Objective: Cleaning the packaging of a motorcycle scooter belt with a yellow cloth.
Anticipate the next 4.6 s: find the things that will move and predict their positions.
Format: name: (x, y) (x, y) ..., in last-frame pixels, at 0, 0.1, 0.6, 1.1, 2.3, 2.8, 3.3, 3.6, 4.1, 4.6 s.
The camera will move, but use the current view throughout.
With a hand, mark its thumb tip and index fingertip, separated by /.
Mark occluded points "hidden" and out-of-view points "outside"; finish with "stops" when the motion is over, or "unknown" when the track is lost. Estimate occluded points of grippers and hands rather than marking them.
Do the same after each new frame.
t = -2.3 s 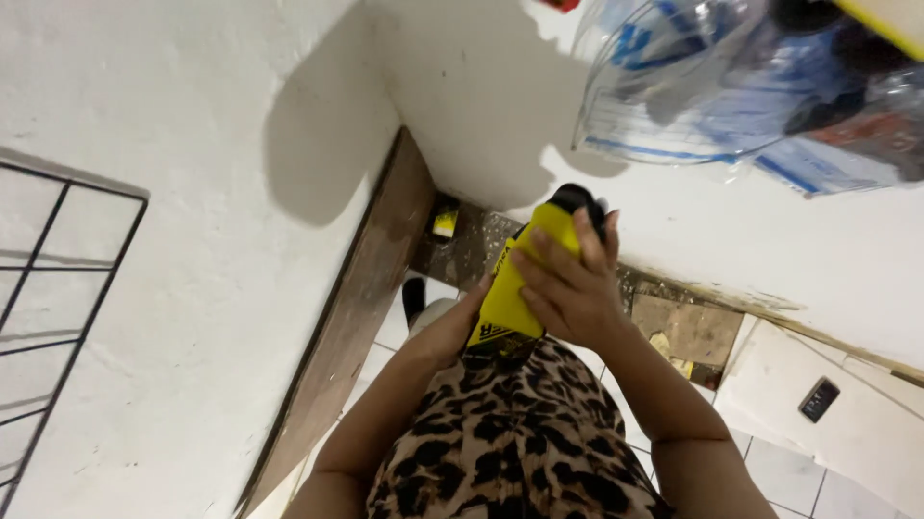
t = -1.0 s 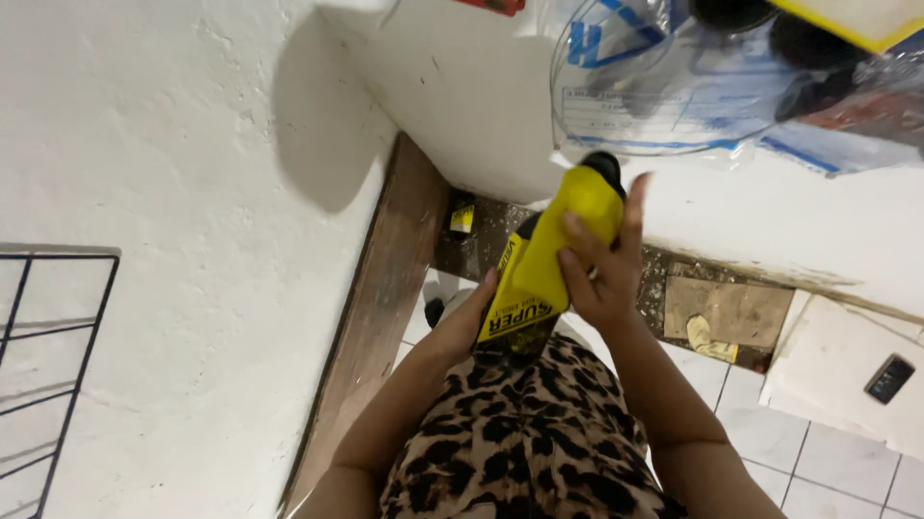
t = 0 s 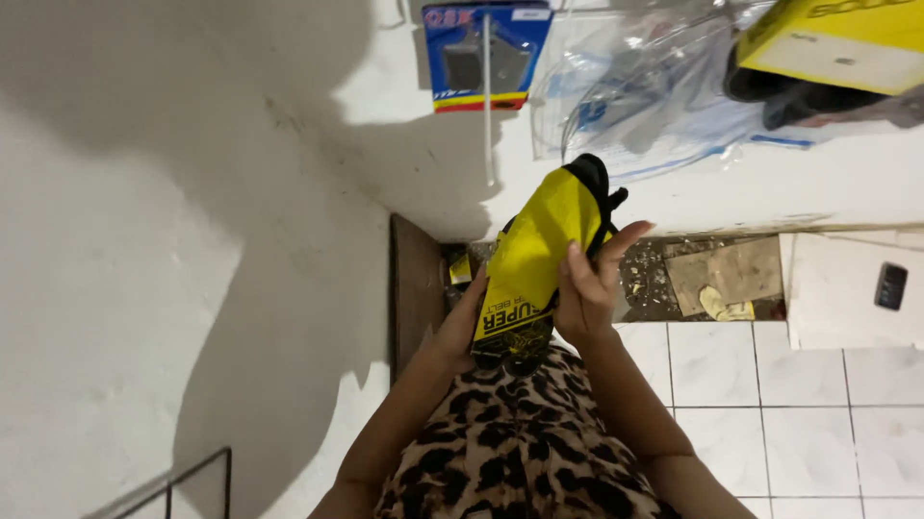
scooter belt in yellow and black sleeve: (514, 300) (513, 291) (509, 285) (523, 309) (575, 356) (575, 328) (560, 326) (554, 325) (542, 325) (548, 304)
yellow cloth with black trim: (556, 231) (557, 227) (571, 230) (578, 245) (594, 303) (639, 287) (634, 290) (616, 290) (615, 289) (603, 283)
left hand: (484, 266)/(519, 280) (479, 257)/(517, 272) (482, 247)/(522, 279) (487, 276)/(528, 298) (556, 319)/(584, 316) (549, 309)/(573, 313) (527, 313)/(555, 315) (523, 308)/(552, 315) (517, 308)/(540, 322) (517, 281)/(553, 293)
right hand: (567, 255)/(563, 243) (561, 253)/(552, 244) (564, 264)/(532, 249) (569, 270)/(555, 253) (614, 327)/(595, 350) (644, 313)/(619, 299) (625, 335)/(622, 315) (594, 343)/(617, 284) (584, 329)/(607, 294) (568, 343)/(596, 281)

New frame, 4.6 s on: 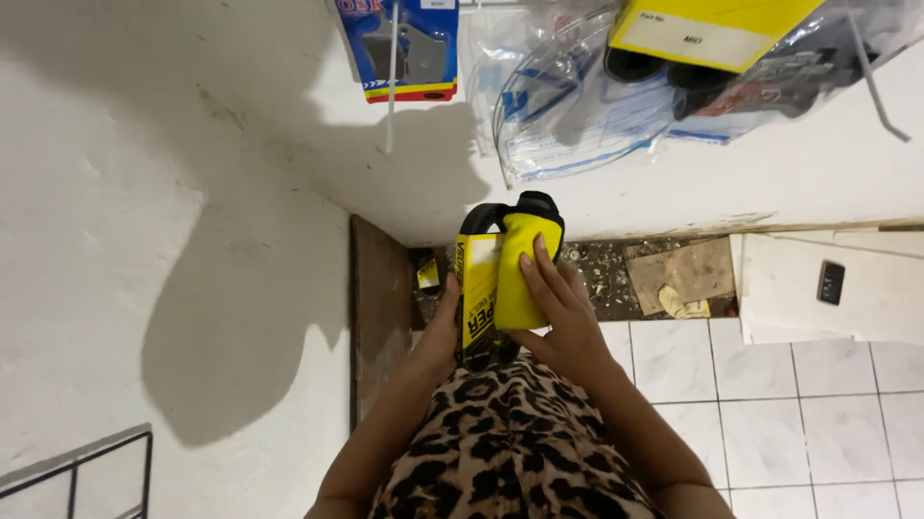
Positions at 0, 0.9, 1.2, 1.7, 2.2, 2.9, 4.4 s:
scooter belt in yellow and black sleeve: (484, 285) (514, 294) (504, 303) (484, 305) (476, 299) (455, 303) (451, 299)
yellow cloth with black trim: (528, 259) (561, 266) (569, 288) (571, 257) (482, 360) (450, 325) (447, 285)
left hand: (448, 263)/(491, 276) (473, 297)/(513, 282) (459, 305)/(499, 297) (443, 304)/(491, 293) (443, 300)/(471, 300) (400, 311)/(438, 305) (424, 312)/(464, 302)
right hand: (502, 321)/(520, 257) (580, 246)/(589, 223) (575, 281)/(579, 267) (556, 276)/(579, 229) (478, 396)/(467, 377) (421, 339)/(427, 332) (451, 310)/(441, 285)

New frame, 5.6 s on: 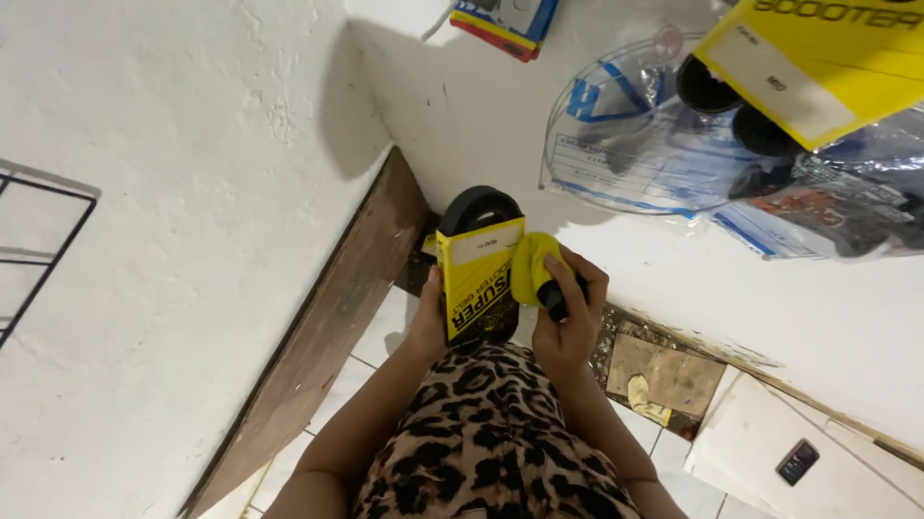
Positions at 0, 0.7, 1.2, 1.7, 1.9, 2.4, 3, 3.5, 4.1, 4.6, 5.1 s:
scooter belt in yellow and black sleeve: (479, 270) (465, 234) (460, 224) (446, 227) (451, 226) (446, 231) (447, 235) (440, 226) (439, 194) (469, 192) (483, 183)
yellow cloth with black trim: (539, 272) (527, 311) (493, 336) (537, 289) (482, 331) (543, 286) (544, 277) (460, 301) (405, 236) (387, 203) (398, 216)
left hand: (426, 269)/(475, 262) (405, 218)/(468, 209) (391, 226)/(452, 207) (383, 233)/(451, 193) (386, 248)/(434, 217) (382, 235)/(453, 196) (379, 228)/(453, 204) (376, 224)/(430, 217) (382, 185)/(449, 198) (419, 191)/(477, 205) (436, 171)/(491, 196)
right hand: (545, 282)/(546, 259) (511, 341)/(508, 312) (484, 379)/(473, 348) (538, 313)/(531, 283) (503, 404)/(468, 346) (544, 305)/(535, 283) (535, 298)/(534, 273) (455, 341)/(446, 307) (389, 263)/(389, 244) (370, 215)/(370, 205) (380, 222)/(376, 217)

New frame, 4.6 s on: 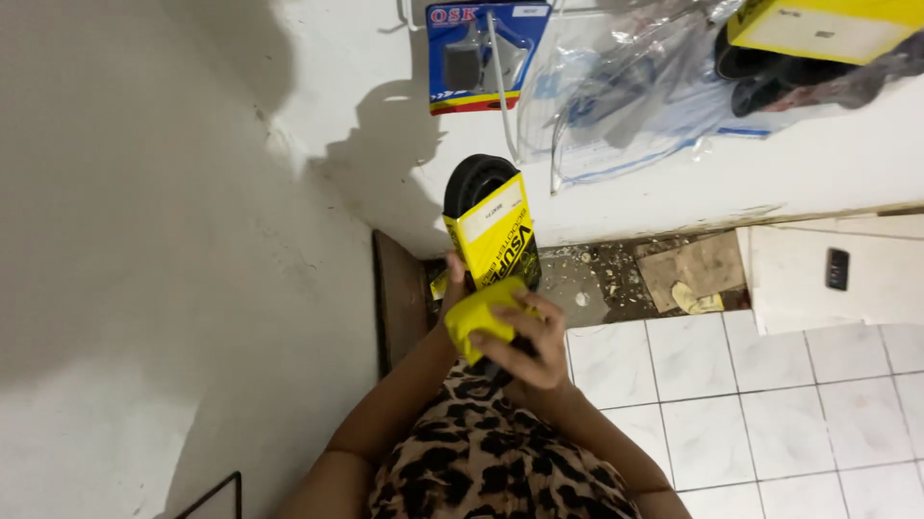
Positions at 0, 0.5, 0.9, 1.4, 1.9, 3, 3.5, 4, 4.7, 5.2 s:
scooter belt in yellow and black sleeve: (492, 238) (513, 231) (544, 236) (565, 231) (577, 250) (566, 291) (530, 293) (501, 271) (500, 260) (508, 233)
yellow cloth with black trim: (485, 320) (492, 320) (576, 283) (610, 297) (635, 326) (641, 289) (588, 278) (565, 224) (561, 202) (513, 248)
left hand: (450, 262)/(503, 244) (467, 244)/(524, 237) (502, 257)/(548, 248) (527, 261)/(554, 246) (561, 291)/(586, 274) (543, 310)/(574, 300) (509, 308)/(543, 303) (455, 287)/(493, 270) (468, 269)/(491, 276) (477, 270)/(496, 284)
right hand: (475, 337)/(476, 331) (478, 333)/(477, 333) (576, 299)/(571, 287) (619, 338)/(603, 303) (663, 356)/(634, 331) (647, 329)/(626, 297) (601, 290)/(581, 276) (577, 232)/(565, 217) (564, 230)/(563, 195) (502, 274)/(502, 259)

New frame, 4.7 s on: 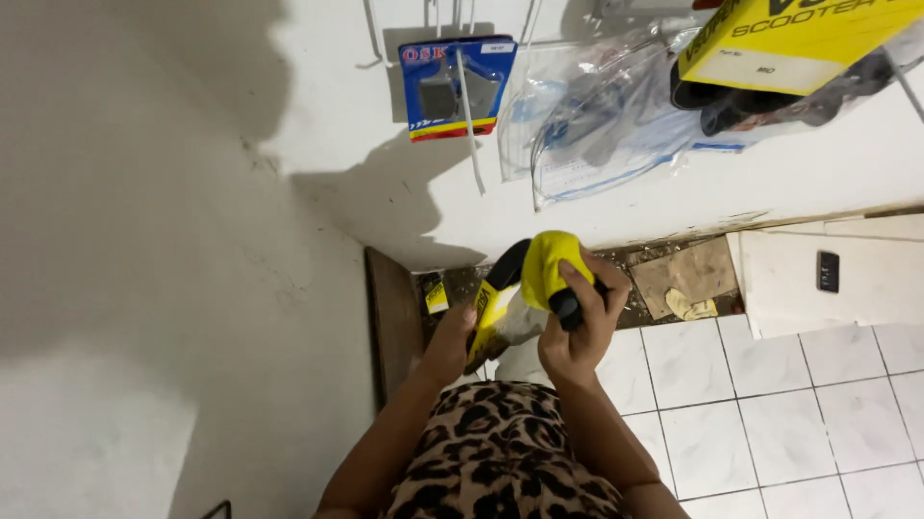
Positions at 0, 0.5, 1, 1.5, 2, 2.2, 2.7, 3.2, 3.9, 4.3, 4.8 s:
scooter belt in yellow and black sleeve: (501, 303) (507, 280) (502, 316) (505, 325) (501, 329) (506, 310) (543, 310) (522, 328) (460, 325) (460, 363) (460, 315)
yellow cloth with black trim: (554, 271) (512, 307) (556, 288) (558, 302) (567, 300) (580, 312) (594, 323) (590, 291) (476, 424) (499, 369) (492, 369)
left hand: (471, 313)/(493, 318) (479, 317)/(498, 329) (452, 321)/(500, 315) (469, 336)/(501, 332) (456, 333)/(486, 325) (448, 318)/(490, 300) (523, 337)/(539, 336) (485, 359)/(510, 324) (446, 372)/(475, 353) (426, 382)/(466, 364) (432, 347)/(451, 320)
right hand: (558, 299)/(556, 264) (502, 332)/(501, 319) (562, 300)/(562, 279) (553, 322)/(550, 302) (561, 319)/(558, 295) (583, 327)/(579, 303) (582, 341)/(588, 327) (588, 307)/(582, 292) (491, 453)/(478, 446) (512, 391)/(494, 358) (498, 379)/(492, 364)

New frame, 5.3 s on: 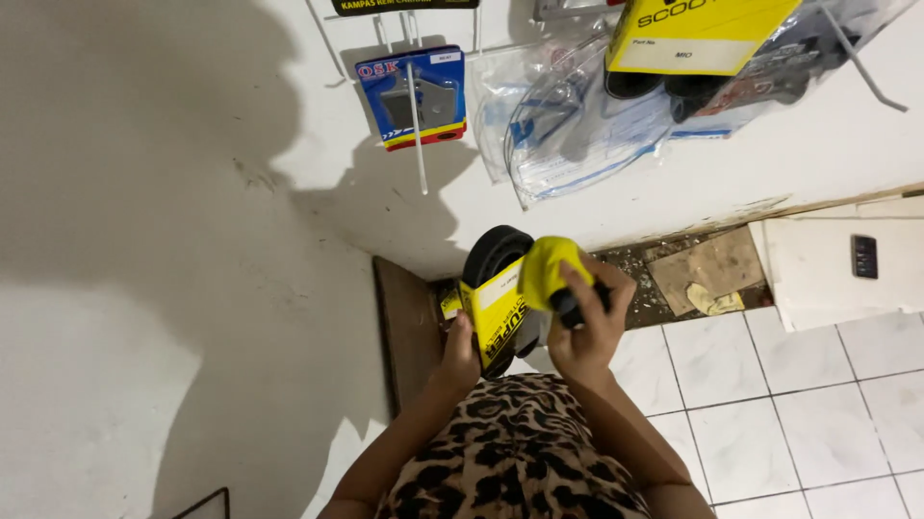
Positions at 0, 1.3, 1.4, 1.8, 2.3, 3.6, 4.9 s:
scooter belt in yellow and black sleeve: (498, 303) (492, 292) (492, 295) (449, 305) (409, 322) (436, 337) (443, 330)
yellow cloth with black trim: (554, 274) (570, 294) (568, 292) (529, 341) (526, 301) (453, 421) (458, 405)
left hand: (455, 321)/(483, 306) (452, 307)/(496, 292) (457, 321)/(495, 303) (418, 335)/(440, 309) (364, 359)/(407, 318) (407, 329)/(426, 313) (418, 325)/(440, 320)
right hand: (557, 290)/(557, 266) (578, 300)/(577, 270) (574, 304)/(573, 270) (539, 359)/(531, 325) (527, 319)/(529, 277) (463, 443)/(455, 403) (470, 423)/(466, 388)

